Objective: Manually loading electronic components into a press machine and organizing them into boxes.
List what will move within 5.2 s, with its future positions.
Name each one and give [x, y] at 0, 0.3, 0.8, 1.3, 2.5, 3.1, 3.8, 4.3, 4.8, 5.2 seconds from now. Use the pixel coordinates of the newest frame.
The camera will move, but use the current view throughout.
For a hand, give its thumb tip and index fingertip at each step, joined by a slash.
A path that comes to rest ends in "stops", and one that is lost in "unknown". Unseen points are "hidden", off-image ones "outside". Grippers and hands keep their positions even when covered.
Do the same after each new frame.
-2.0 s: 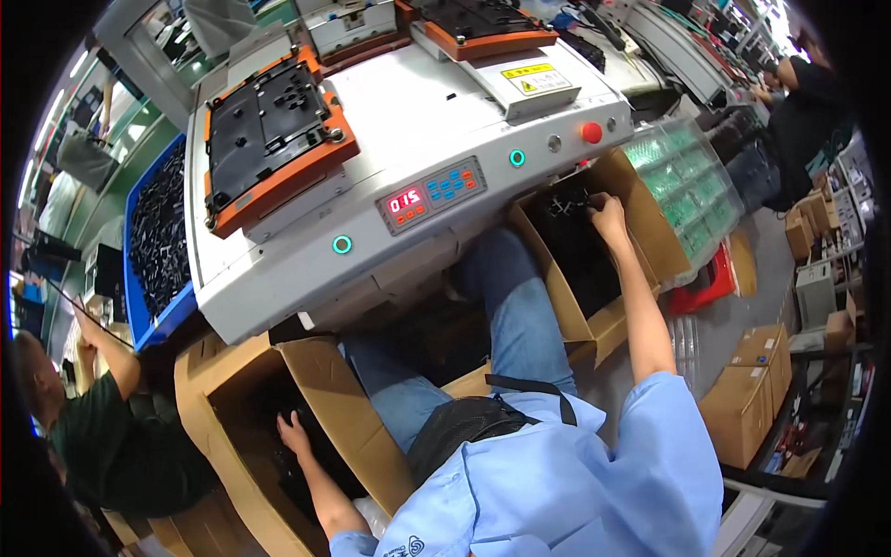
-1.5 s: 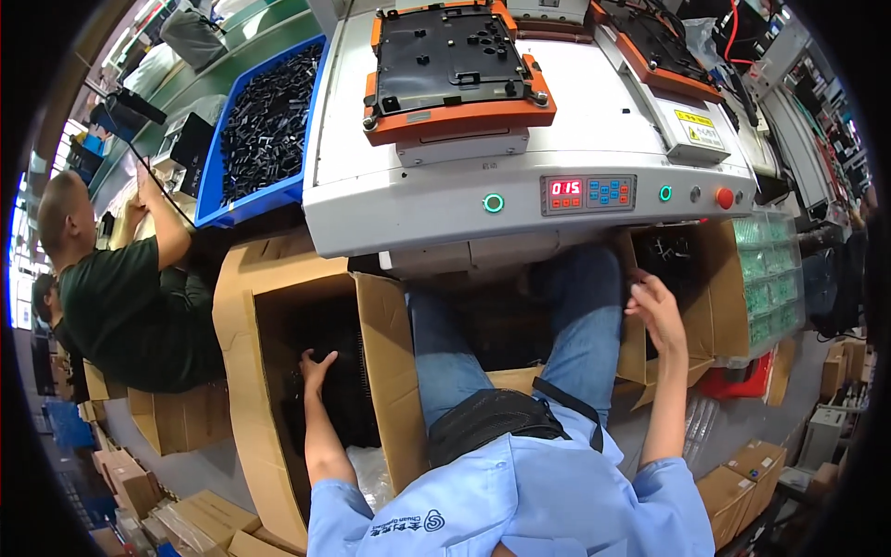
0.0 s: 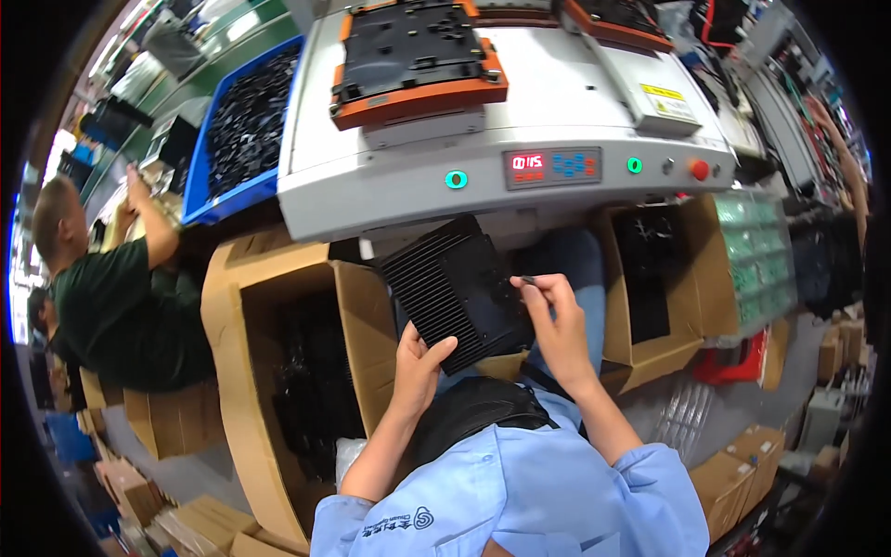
black ribbed plastic housing: [454, 294] [482, 293] [482, 306] [465, 305] [465, 305] [464, 303] [478, 306] [469, 309] [465, 328] [469, 311]
flat black cover plate: hidden hidden hidden hidden [648, 317] [646, 311] [552, 308] [493, 296] [494, 325] hidden
small black button strip: [523, 280] [522, 278] [520, 291] [495, 296] [495, 295] [496, 294] [513, 297] hidden hidden hidden
left hand: [451, 340]/[440, 311] [475, 337]/[465, 309] [470, 348]/[460, 311] [450, 316]/[444, 292] [447, 315]/[442, 291] [446, 313]/[441, 289] [464, 317]/[458, 295] [463, 321]/[458, 297] [455, 309]/[479, 322] [457, 330]/[464, 299]
right hand: [532, 291]/[530, 285] [530, 288]/[535, 280] [519, 300]/[517, 283] [667, 299]/[670, 285] [677, 302]/[686, 288] [623, 312]/[626, 303] [576, 301]/[577, 294] [488, 323]/[509, 267] [520, 346]/[510, 322] [512, 306]/[519, 294]

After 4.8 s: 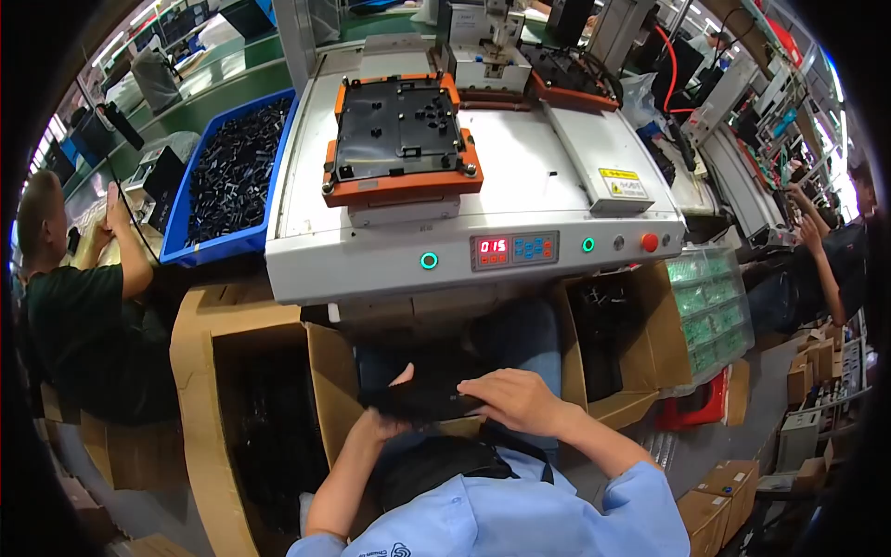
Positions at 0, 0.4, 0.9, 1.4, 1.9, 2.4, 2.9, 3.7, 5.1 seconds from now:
black ribbed plastic housing: [425, 393] [425, 380] [413, 379] [437, 365] [429, 361] [410, 371] [427, 386] [452, 365] [401, 113]
black ribbed plastic housing: [398, 131] [398, 131] [398, 131] [439, 114] [395, 111] [667, 136] [678, 183] [656, 161] [656, 161]
left hand: [414, 375]/[437, 387] [418, 395]/[423, 366] [413, 392]/[418, 362] [428, 382]/[429, 359] [422, 379]/[426, 350] [402, 385]/[401, 359] [406, 395]/[401, 363] [416, 387]/[420, 344] [395, 361]/[417, 334]
right hand: [478, 408]/[468, 387] [469, 373]/[476, 362] [462, 142]/[469, 126] [469, 66]/[473, 64] [449, 91]/[454, 106] [714, 182]/[706, 197] [702, 199]/[696, 208] [511, 370]/[510, 327] [436, 71]/[467, 85]

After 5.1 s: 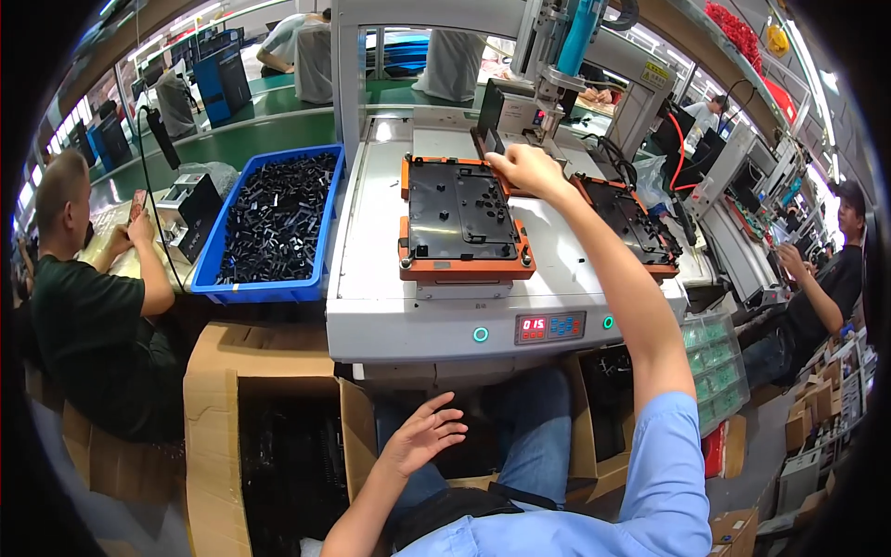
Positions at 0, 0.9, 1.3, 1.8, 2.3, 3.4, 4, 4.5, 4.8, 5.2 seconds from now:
black ribbed plastic housing: [626, 223] [626, 223] [626, 223] [626, 223] [626, 223] [620, 218] [666, 248] stops
left hand: [432, 418]/[451, 396] [424, 411]/[439, 389] [416, 411]/[429, 391] [293, 405]/[297, 381] [308, 464]/[288, 455] [285, 491]/[263, 487] [279, 505]/[252, 492] [281, 512]/[257, 492] [280, 515]/[263, 501] [257, 517]/[244, 503]
right hand: [489, 156]/[512, 170] [520, 255]/[519, 244] [462, 362]/[484, 328] [472, 370]/[486, 338] [668, 248]/[666, 248] [636, 202]/[640, 219] [686, 248]/[676, 256] [684, 309]/[678, 304] [621, 373]/[620, 365] [611, 369]/[607, 363]

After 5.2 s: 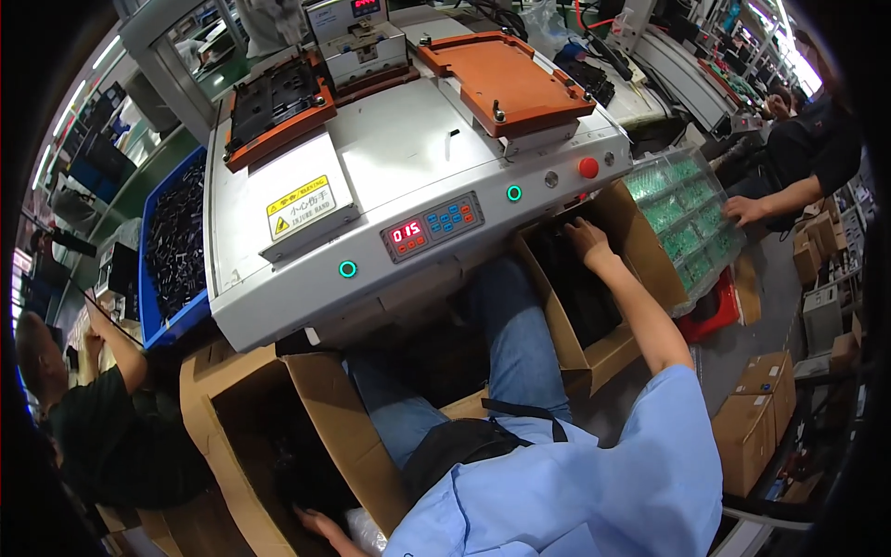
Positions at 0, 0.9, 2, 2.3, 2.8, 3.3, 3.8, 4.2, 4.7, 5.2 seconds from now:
black ribbed plastic housing: [309, 480] [285, 481] [421, 366] [466, 369] [469, 361] [461, 340] [454, 387] [508, 2] [480, 60] [478, 62]
flat black cover plate: hidden hidden hidden hidden [585, 319] [487, 331] [476, 383] hidden hidden hidden
small black button strip: hidden [499, 297] [472, 348] [488, 349] [501, 339] hidden hidden hidden hidden hidden
left hand: [306, 511]/[291, 504] [297, 453]/[311, 446] [384, 367]/[415, 349] [445, 373]/[437, 347] [454, 369]/[442, 344] [460, 364]/[442, 338] [414, 357]/[447, 356] [366, 360]/[399, 354] [339, 365]/[353, 351] [344, 366]/[355, 353]
right hand: [576, 237]/[569, 231] [508, 300]/[501, 292] [470, 361]/[470, 337] [553, 316]/[559, 300] [601, 309]/[605, 301] [501, 332]/[513, 306] [510, 392]/[482, 368] [597, 27]/[595, 22] [521, 61]/[548, 64] [504, 33]/[518, 37]

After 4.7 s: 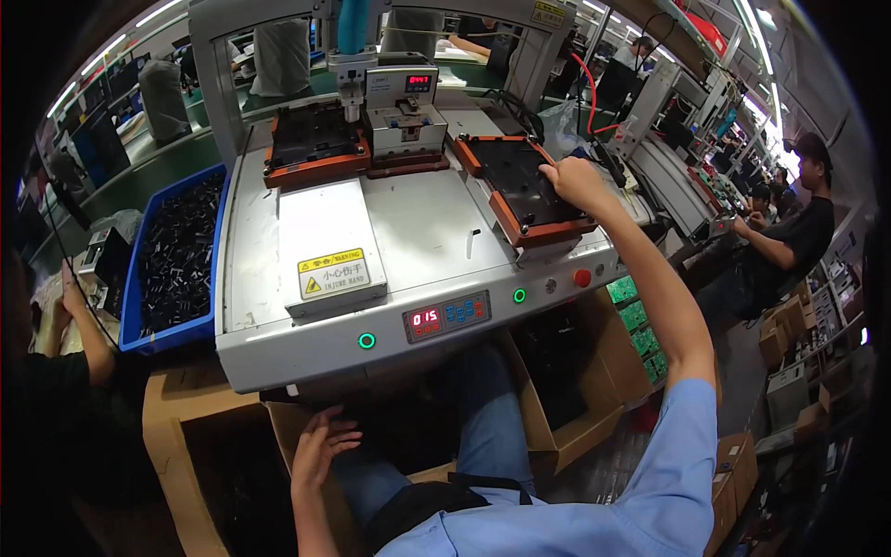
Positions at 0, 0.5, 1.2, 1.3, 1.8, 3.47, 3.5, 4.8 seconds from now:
black ribbed plastic housing: hidden hidden hidden hidden hidden [262, 544] [262, 539] [361, 472]
small black button strip: hidden hidden hidden hidden hidden [578, 333] [578, 333] [398, 443]
left hand: [325, 420]/[337, 409] [329, 422]/[339, 411] [316, 420]/[321, 407] [315, 418]/[320, 404] [237, 475]/[238, 460] [236, 543]/[224, 538] [236, 541]/[223, 535] [400, 445]/[405, 423]
right hand: [541, 168]/[563, 173] [529, 136]/[539, 140] [594, 211]/[597, 210] [595, 207]/[595, 206] [561, 277]/[562, 255] [590, 341]/[588, 337] [584, 337]/[582, 333] [402, 452]/[410, 446]

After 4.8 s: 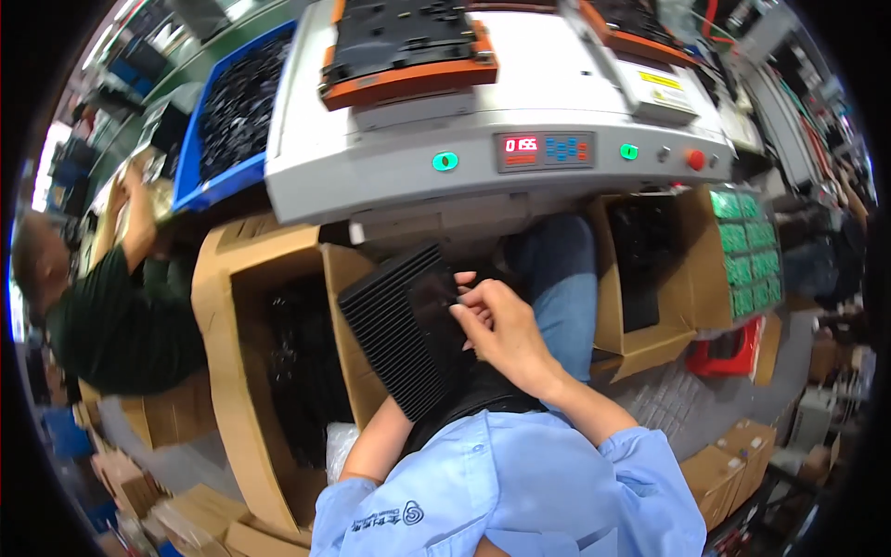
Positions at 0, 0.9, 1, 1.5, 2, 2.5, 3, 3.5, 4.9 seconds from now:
black ribbed plastic housing: [406, 329] [487, 292] [482, 292] [460, 291] [471, 299] [469, 301] [458, 306] [460, 303] [437, 283]
flat black cover plate: hidden hidden hidden [614, 309] [614, 309] [614, 309] [614, 309] [627, 300] [633, 292]
small black button strip: [454, 299] [514, 290] [510, 290] [487, 286] [502, 299] [499, 299] [485, 301] [486, 296] [468, 279]
left hand: [455, 301]/[466, 278] [465, 305]/[457, 274] [460, 304]/[451, 273] [436, 301]/[427, 273] [450, 311]/[441, 280] [448, 311]/[438, 283] [436, 315]/[427, 288] [437, 311]/[430, 284] [418, 294]/[411, 269]
right hand: [457, 310]/[466, 305] [644, 240]/[645, 231] [656, 235]/[655, 225] [638, 285]/[641, 283] [629, 283]/[636, 286] [638, 286]/[645, 287] [613, 290]/[623, 283] [597, 297]/[598, 277] [601, 288]/[608, 282]

